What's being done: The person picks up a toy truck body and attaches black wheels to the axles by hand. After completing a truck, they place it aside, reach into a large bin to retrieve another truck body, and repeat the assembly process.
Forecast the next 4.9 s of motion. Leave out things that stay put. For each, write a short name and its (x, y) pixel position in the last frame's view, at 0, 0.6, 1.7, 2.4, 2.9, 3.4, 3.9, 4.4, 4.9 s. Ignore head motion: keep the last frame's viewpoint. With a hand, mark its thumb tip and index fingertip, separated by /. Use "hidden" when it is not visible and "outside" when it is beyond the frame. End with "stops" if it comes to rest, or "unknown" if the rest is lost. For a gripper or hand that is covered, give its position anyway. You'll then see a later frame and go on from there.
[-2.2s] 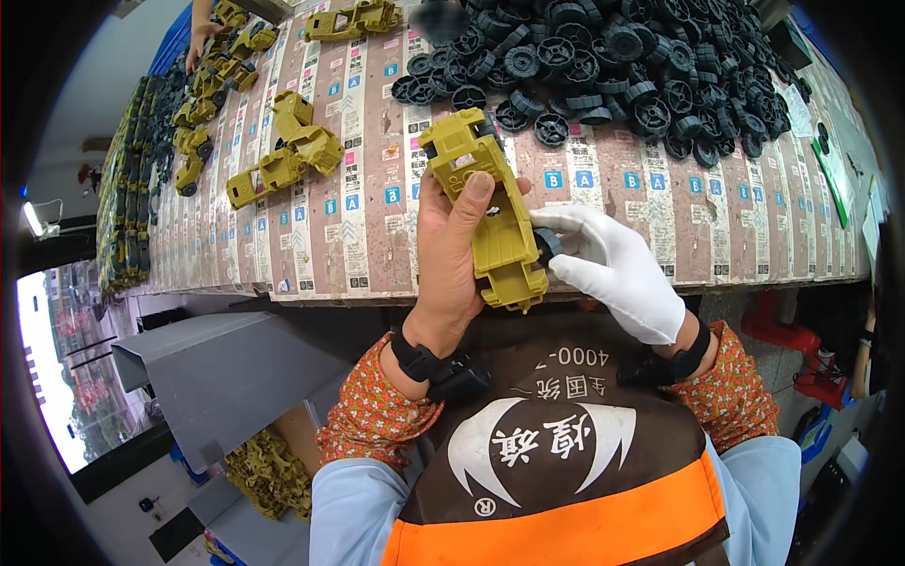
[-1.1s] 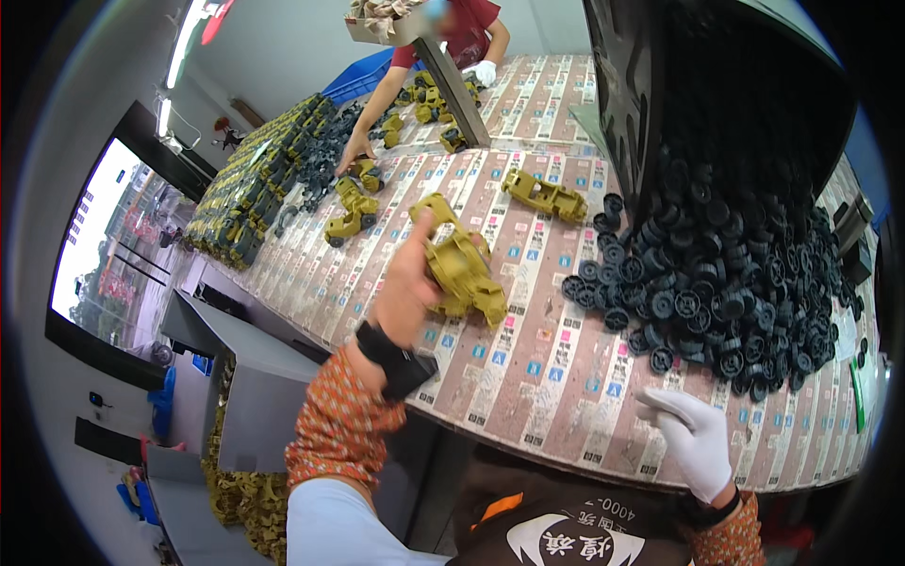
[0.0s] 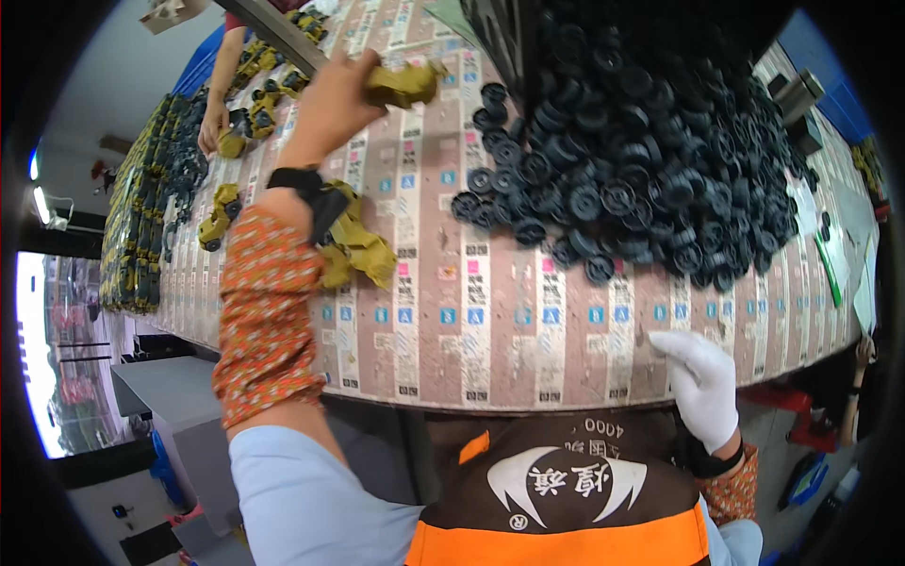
yellow toy truck body: (396, 85) (439, 367) (524, 387) (546, 402) (557, 410) (505, 376) (488, 355) (496, 351) (505, 350)
black toy wheel: hidden hidden (586, 342) (581, 356) (580, 375) (527, 327) (491, 299) (486, 298) hidden
black toy wheel: hidden hidden (599, 310) (599, 310) (599, 310) (592, 335) (584, 361) (558, 388) hidden
left hand: (382, 106)/(377, 63) (443, 352)/(457, 303) (474, 349)/(536, 333) (507, 374)/(552, 342) (534, 396)/(556, 352) (482, 352)/(522, 327) (484, 339)/(491, 305) (501, 343)/(471, 307) (514, 350)/(443, 316)
right hand: (672, 355)/(659, 339) (559, 190)/(558, 187) (593, 367)/(587, 320) (584, 379)/(575, 331) (601, 403)/(581, 342) (610, 302)/(590, 284) (590, 367)/(581, 337) (569, 396)/(560, 361) (582, 424)/(547, 367)

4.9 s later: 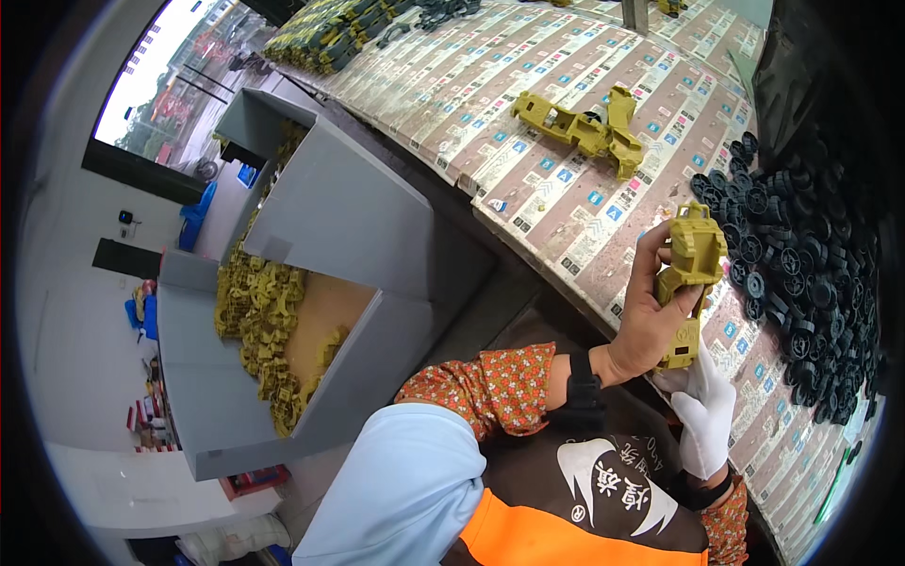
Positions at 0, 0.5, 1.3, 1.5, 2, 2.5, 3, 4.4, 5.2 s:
yellow toy truck body: (689, 283) (672, 332) (612, 276) (591, 297) (570, 340) (584, 382) (597, 393) (571, 343) (574, 331)
black toy wheel: hidden hidden hidden hidden hidden (575, 337) (585, 353) hidden hidden
black toy wheel: hidden hidden hidden (703, 188) (643, 300) (629, 330) (627, 354) (586, 285) (586, 267)
left hand: (700, 285)/(675, 221) (692, 316)/(692, 290) (587, 245)/(621, 243) (584, 280)/(607, 278) (569, 323)/(588, 309) (596, 370)/(605, 347) (612, 392)/(615, 361) (571, 332)/(584, 313) (580, 322)/(584, 300)
right hand: (682, 394)/(686, 331) (710, 331)/(734, 285) (724, 235)/(725, 230) (716, 196)/(712, 192) (652, 307)/(642, 278) (627, 348)/(628, 315) (647, 382)/(636, 346) (732, 254)/(734, 249) (629, 381)/(621, 340)

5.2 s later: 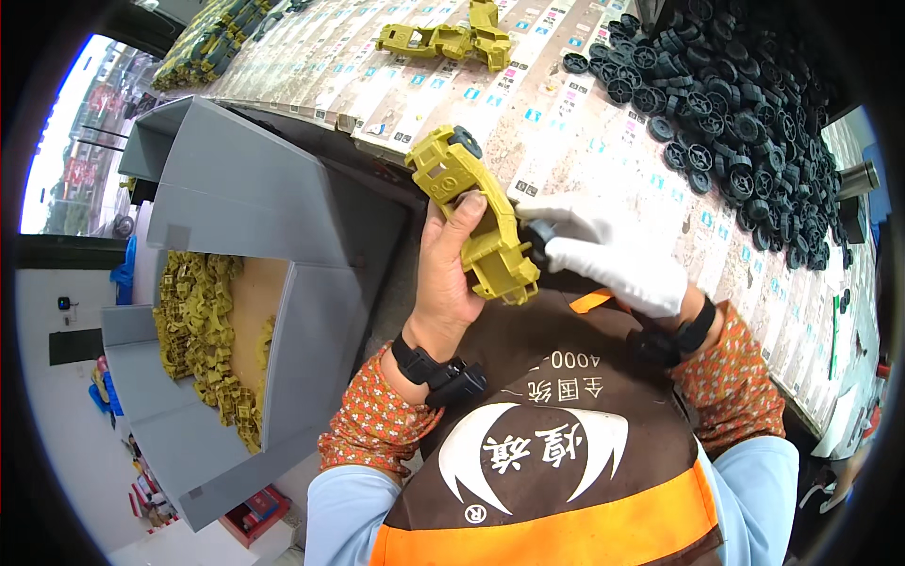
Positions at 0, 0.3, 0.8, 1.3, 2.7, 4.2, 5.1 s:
yellow toy truck body: (474, 214) (462, 211) (495, 195) (497, 134) hidden hidden hidden
yellow toy truck body: (424, 41) (424, 41) (424, 41) (424, 41) (424, 41) (424, 41) (413, 118)
black toy wheel: hidden (397, 170) (440, 152) (441, 107) hidden hidden hidden
black toy wheel: (465, 141) (457, 134) (508, 130) hidden hidden hidden hidden
left hand: (475, 198)/(476, 180) (473, 198)/(465, 172) (511, 187)/(483, 147) (507, 156)/(488, 122) unknown
right hand: (555, 247)/(532, 212) (541, 256)/(525, 212) (581, 277)/(545, 215) (512, 209)/(525, 160) (680, 289)/(665, 252) (600, 154)/(595, 107) (450, 86)/(461, 31)

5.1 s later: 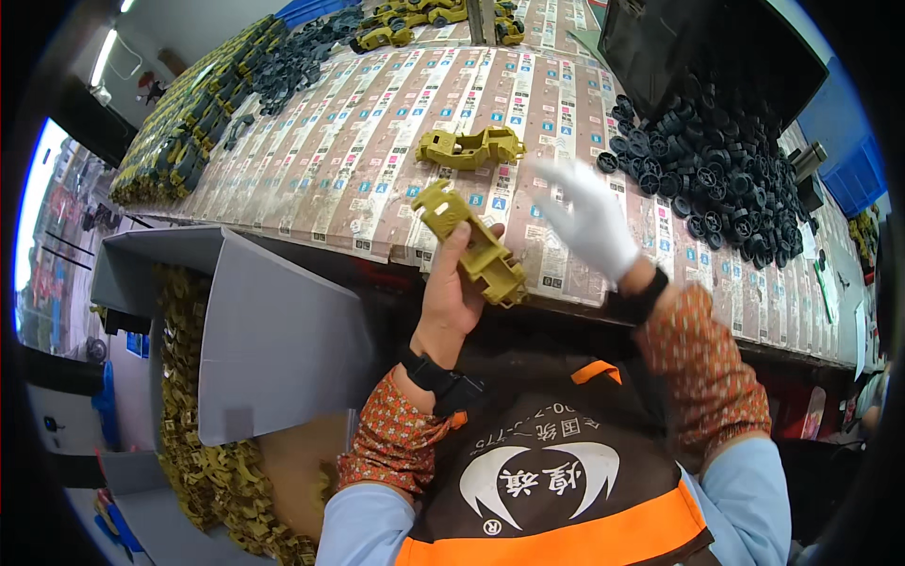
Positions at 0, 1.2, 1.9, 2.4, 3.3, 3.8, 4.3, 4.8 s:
yellow toy truck body: (470, 243) (415, 259) (539, 253) (554, 268) (555, 291) (525, 274) (493, 240) (508, 225)
black toy wheel: hidden hidden (619, 216) (606, 206) (589, 227) (562, 213) (542, 189) (519, 163)
black toy wheel: (607, 163) (607, 163) (607, 163) (607, 163) (607, 163) (601, 185) (594, 212) (584, 244)
left hand: (463, 227)/(483, 219) (406, 235)/(427, 216) (542, 216)/(570, 229) (568, 235)/(566, 234) (576, 278)/(564, 260) (531, 247)/(543, 262) (503, 221)/(517, 222) (528, 207)/(516, 193)
right hand: (531, 213)/(534, 154) (563, 233)/(564, 226) (616, 241)/(604, 207) (606, 231)/(598, 198) (603, 278)/(595, 215) (601, 200)/(594, 197) (595, 186)/(592, 183) (584, 250)/(579, 239)

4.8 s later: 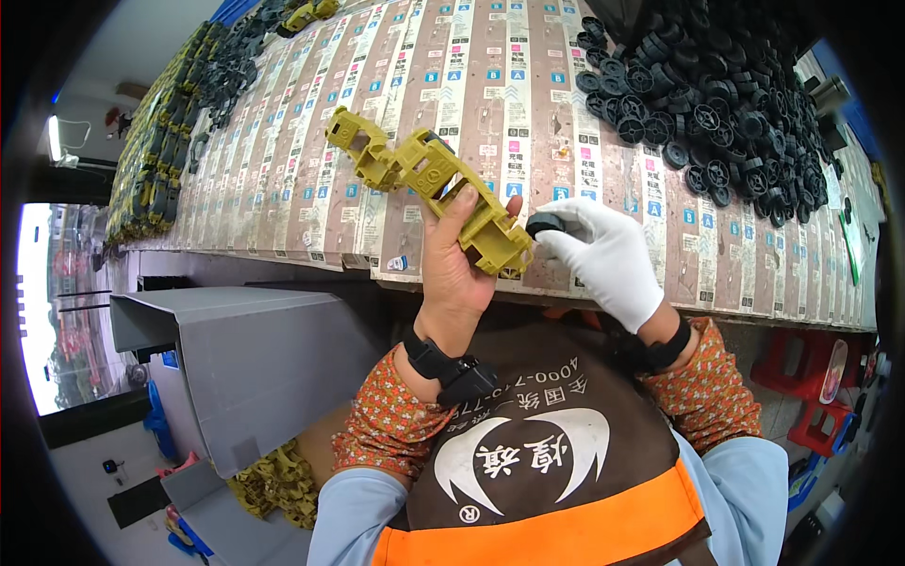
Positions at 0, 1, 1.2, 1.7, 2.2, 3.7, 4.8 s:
yellow toy truck body: (462, 202) (476, 211) (479, 215) (477, 217) (513, 252) (522, 257) (511, 250)
black toy wheel: (443, 146) (474, 148) (482, 157) hidden hidden hidden hidden
black toy wheel: hidden hidden hidden hidden (539, 164) (547, 200) (530, 203)
left hand: (469, 192)/(457, 172) (485, 202)/(467, 178) (489, 213)/(470, 186) (465, 205)/(464, 188) (475, 204)/(514, 185) (526, 223)/(495, 183) (520, 220)/(494, 179)
right hand: (546, 233)/(541, 217) (551, 270)/(529, 224) (549, 287)/(525, 230) (637, 130)/(635, 130) (547, 172)/(550, 154) (554, 214)/(543, 188) (586, 170)/(562, 154)

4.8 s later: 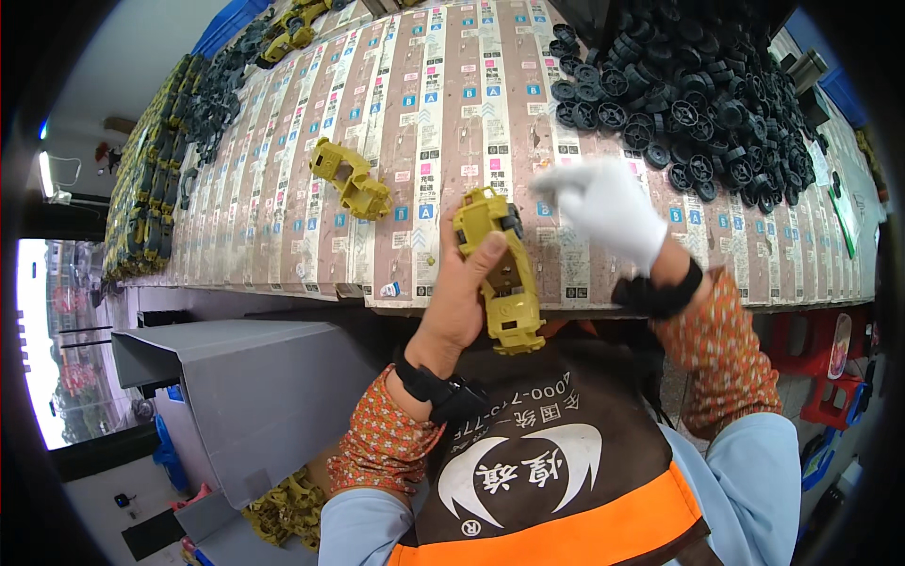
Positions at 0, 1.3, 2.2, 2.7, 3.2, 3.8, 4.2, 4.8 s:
yellow toy truck body: (499, 269) (457, 227) (453, 220) (373, 152) hidden hidden hidden hidden
black toy wheel: (513, 221) (449, 172) hidden hidden hidden hidden hidden hidden
left hand: (505, 239)/(477, 200) (459, 204)/(433, 185) (470, 193)/(417, 164) (355, 119)/(387, 124) (274, 72)/(282, 67) (259, 137)/(257, 138) (288, 156)/(282, 158) (314, 173)/(311, 169)
right hand: (567, 182)/(542, 168) (540, 267)/(528, 238) (521, 264)/(517, 252) (669, 237)/(654, 226) (778, 236)/(775, 221) (828, 184)/(831, 183) (826, 173)/(830, 171) (820, 131)/(825, 136)

